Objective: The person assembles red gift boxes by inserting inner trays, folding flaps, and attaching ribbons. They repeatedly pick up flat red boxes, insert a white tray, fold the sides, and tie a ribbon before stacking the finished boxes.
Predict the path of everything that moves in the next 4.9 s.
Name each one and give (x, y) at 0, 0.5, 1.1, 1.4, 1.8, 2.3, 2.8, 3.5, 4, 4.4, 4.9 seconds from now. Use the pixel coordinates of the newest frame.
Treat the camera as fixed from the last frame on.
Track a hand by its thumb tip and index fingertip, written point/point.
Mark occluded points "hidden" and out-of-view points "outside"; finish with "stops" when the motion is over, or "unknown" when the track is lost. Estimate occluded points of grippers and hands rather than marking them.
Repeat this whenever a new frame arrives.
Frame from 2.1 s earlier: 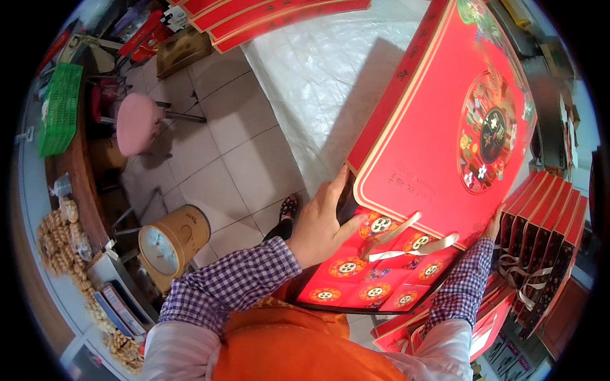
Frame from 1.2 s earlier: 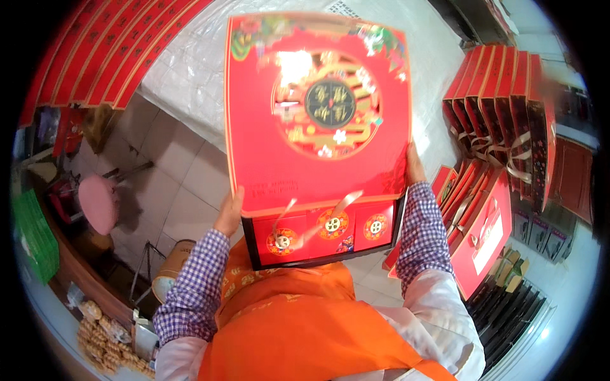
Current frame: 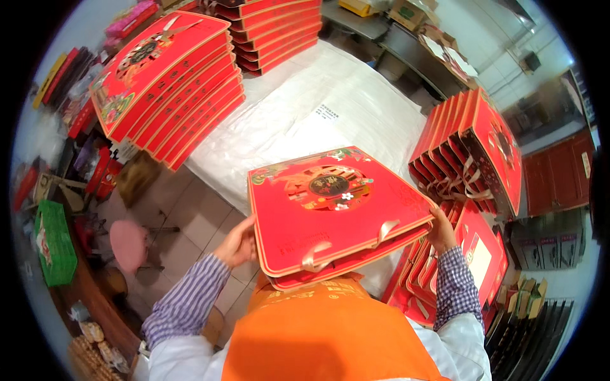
red gift box sleeve with ribbon handles: (334, 208) (331, 187) (283, 175) (280, 179) (263, 162) (235, 117) stops
red gift box sleeve with ribbon handles: (478, 255) (478, 255) (478, 255) (478, 255) (478, 255) (478, 255) (441, 257) (482, 276) (427, 208) (329, 187) (325, 227)
left hand: (253, 211)/(271, 223) (279, 208)/(279, 206) (302, 224)/(293, 218) (247, 219)/(248, 225) (241, 208)/(248, 215) (279, 201)/(281, 210) (406, 224)/(426, 231) (463, 266)/(470, 260) (338, 215)/(352, 212) (270, 226)/(276, 222) (248, 210)/(234, 198)
right hand: (433, 207)/(427, 205) (400, 192)/(405, 185) (356, 167)/(368, 153) (326, 206)/(331, 203) (301, 188)/(308, 178) (385, 260)/(397, 254) (416, 301)/(415, 302) (417, 311)/(425, 307) (406, 301)/(412, 285) (377, 248)/(395, 231) (358, 224)/(363, 215)

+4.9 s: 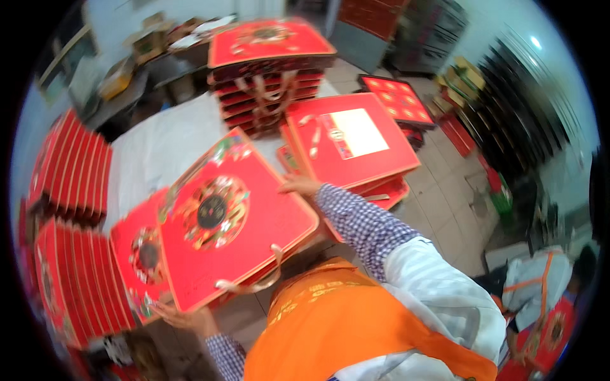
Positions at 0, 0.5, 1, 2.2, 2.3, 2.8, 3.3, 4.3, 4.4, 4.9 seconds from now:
red gift box sleeve with ribbon handles: (229, 221) (274, 177) (241, 186) (240, 183) (245, 180) (278, 151) (291, 147) (342, 145) (339, 151) (352, 145)
black tray of small red boxes: (396, 100) (396, 100) (389, 110) (405, 132) (409, 134) (450, 160) (388, 180) (375, 196) (372, 198) (368, 207)
left hand: (185, 289)/(162, 292) (225, 250)/(227, 245) (222, 245)/(209, 243) (231, 221)/(221, 226) (230, 212)/(229, 219) (239, 183)/(236, 170) (252, 153)/(249, 139) (291, 159)/(284, 156) (291, 153)/(285, 148) (298, 122)/(307, 128)
right hand: (278, 189)/(277, 180) (360, 128)/(352, 132) (423, 138)/(429, 144) (435, 153)/(431, 157) (438, 158)/(434, 161) (472, 202)/(469, 202) (428, 238)/(416, 230) (415, 247)/(412, 235) (414, 246)/(412, 233) (406, 250)/(401, 243)

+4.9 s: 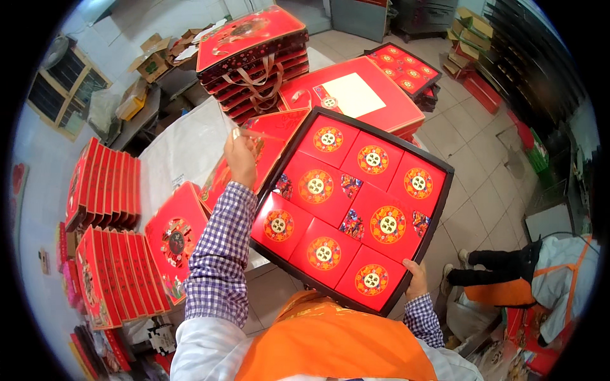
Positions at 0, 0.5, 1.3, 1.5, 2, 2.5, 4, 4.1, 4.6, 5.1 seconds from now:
red gift box sleeve with ribbon handles: (262, 152) (264, 157) (274, 168) (277, 166) (270, 164) (275, 174) (293, 244) (301, 248) (284, 229) (289, 237)
black tray of small red boxes: (351, 208) (359, 210) (357, 213) (362, 214) (359, 216) (362, 225) (344, 292) (348, 293) hidden hidden
left hand: (237, 130)/(248, 134) (322, 172)/(322, 172) (256, 201)/(243, 199) (249, 207)/(249, 210) (247, 214)/(245, 212) (256, 226)/(254, 230) (275, 304)/(269, 305) (281, 310)/(275, 309) (258, 303)/(256, 296) (248, 297)/(261, 293)
right hand: (407, 260)/(407, 248) (404, 261)/(404, 250) (397, 263)/(402, 248) (400, 263)/(404, 249) (405, 259)/(402, 251) (399, 254)/(391, 252) (351, 206)/(349, 217) (362, 215)/(360, 226) (362, 207)/(355, 218) (374, 215)/(366, 221)

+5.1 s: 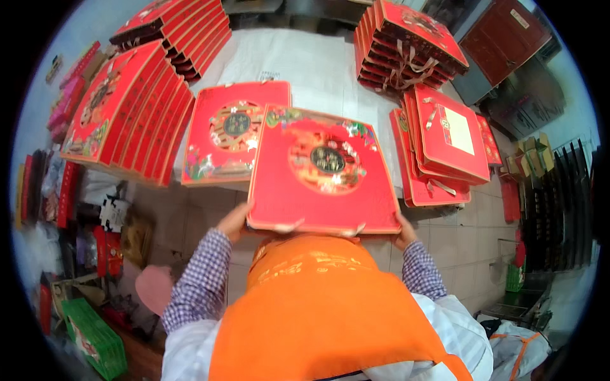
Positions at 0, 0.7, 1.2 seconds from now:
red gift box sleeve with ribbon handles: (324, 171) (300, 113) (281, 41)
left hand: (253, 195)/(262, 202) (215, 135)/(225, 139) (218, 58)/(216, 67)
right hand: (398, 208)/(385, 209) (389, 152)/(379, 151) (331, 59)/(324, 62)

